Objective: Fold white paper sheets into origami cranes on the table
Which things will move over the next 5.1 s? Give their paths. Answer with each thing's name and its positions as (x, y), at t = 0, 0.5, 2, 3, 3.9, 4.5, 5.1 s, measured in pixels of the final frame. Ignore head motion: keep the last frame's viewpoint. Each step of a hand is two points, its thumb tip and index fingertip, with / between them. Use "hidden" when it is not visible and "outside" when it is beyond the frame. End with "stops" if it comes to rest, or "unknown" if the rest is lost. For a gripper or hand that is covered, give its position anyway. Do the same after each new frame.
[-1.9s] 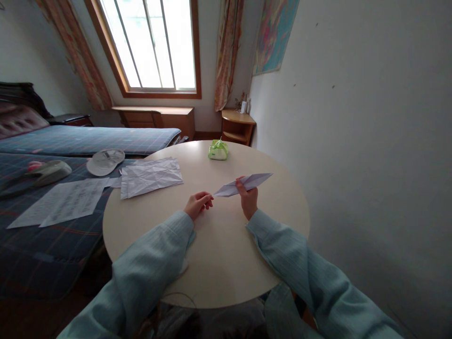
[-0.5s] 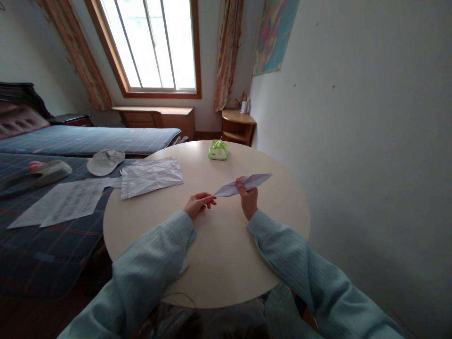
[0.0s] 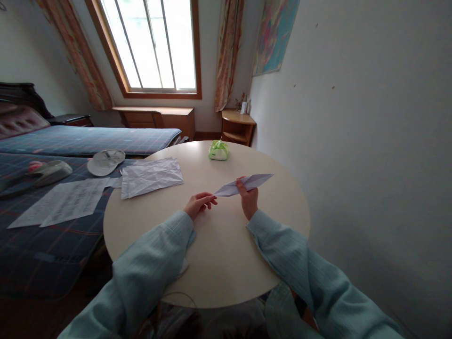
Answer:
folded white paper crane: (242, 185) (242, 184) (242, 184) (225, 199) (223, 190) (217, 192) (214, 184)
left hand: (215, 197)/(216, 200) (216, 197)/(217, 199) (213, 195)/(215, 200) (216, 198)/(216, 202) (211, 192)/(212, 188) (214, 195)/(214, 191) (214, 194)/(212, 193)
right hand: (238, 182)/(237, 181) (238, 182)/(237, 181) (238, 182)/(237, 181) (219, 197)/(218, 196) (224, 191)/(221, 189) (221, 194)/(220, 190) (220, 193)/(220, 194)

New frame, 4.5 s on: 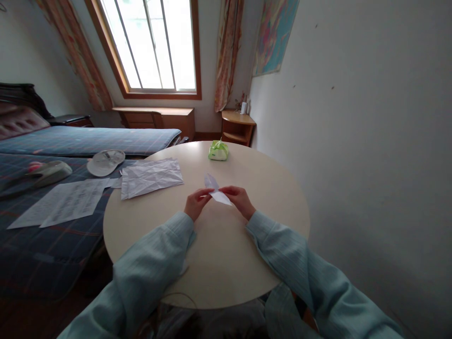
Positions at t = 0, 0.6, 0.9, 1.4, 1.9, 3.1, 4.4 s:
left hand: (213, 195)/(214, 191) (214, 195)/(212, 194) (215, 196)/(210, 189) (216, 198)/(214, 193) (214, 198)/(212, 197) (221, 203)/(220, 206) (219, 206)/(221, 211)
right hand: (221, 194)/(220, 191) (219, 194)/(220, 195) (219, 194)/(224, 190) (218, 199)/(218, 197) (217, 201)/(218, 202) (217, 200)/(221, 199) (216, 207)/(215, 203)

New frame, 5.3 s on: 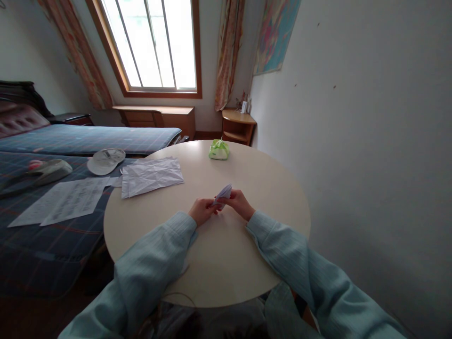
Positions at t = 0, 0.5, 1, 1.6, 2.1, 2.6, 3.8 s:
right hand: (218, 201)/(216, 199) (218, 199)/(216, 196) (219, 197)/(217, 197) (220, 194)/(218, 195) (222, 192)/(220, 194) (223, 190)/(221, 192) (220, 192)/(220, 186)

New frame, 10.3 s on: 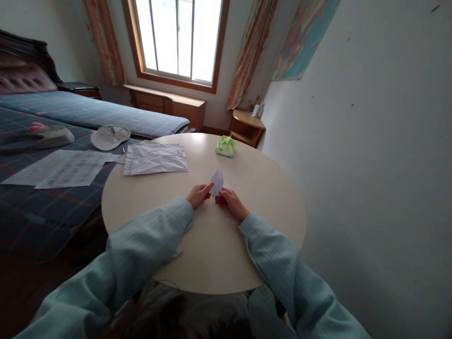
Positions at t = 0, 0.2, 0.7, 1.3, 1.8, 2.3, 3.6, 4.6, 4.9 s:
folded white paper crane: (216, 183) (217, 182) (217, 181) (216, 181) (215, 180) (216, 182) (211, 193) (210, 196) (209, 197)
left hand: (215, 183)/(210, 197) (215, 183)/(211, 195) (217, 186)/(210, 192) (217, 189)/(214, 192) (214, 188)/(206, 185) (215, 189)/(214, 187) (216, 188)/(210, 189) stops
right hand: (218, 191)/(217, 197) (219, 192)/(217, 197) (219, 190)/(218, 193) (219, 191)/(216, 190) (217, 191)/(216, 189) (217, 192)/(221, 192) (212, 196)/(217, 199) stops

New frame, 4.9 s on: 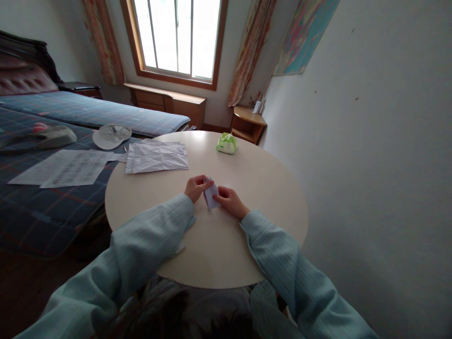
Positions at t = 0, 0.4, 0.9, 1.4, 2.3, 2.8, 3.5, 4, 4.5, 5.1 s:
folded white paper crane: (210, 194) (211, 195) (219, 180) (215, 175) (218, 180) (216, 183) (217, 184) (217, 183) (217, 182) (217, 186)
left hand: (214, 182)/(209, 186) (213, 178)/(209, 185) (218, 183)/(216, 178) (215, 181)/(211, 181) (218, 187)/(217, 177) (214, 181)/(212, 179) (215, 186)/(216, 185) (211, 182)/(210, 182) (212, 182)/(214, 180) (213, 181)/(213, 179)
right hand: (213, 197)/(220, 199) (214, 197)/(219, 199) (220, 186)/(223, 191) (224, 182)/(224, 183) (221, 185)/(223, 187) (222, 184)/(224, 186) (221, 185)/(220, 186) (225, 184)/(224, 184) (223, 183)/(223, 184) (222, 184)/(220, 183)

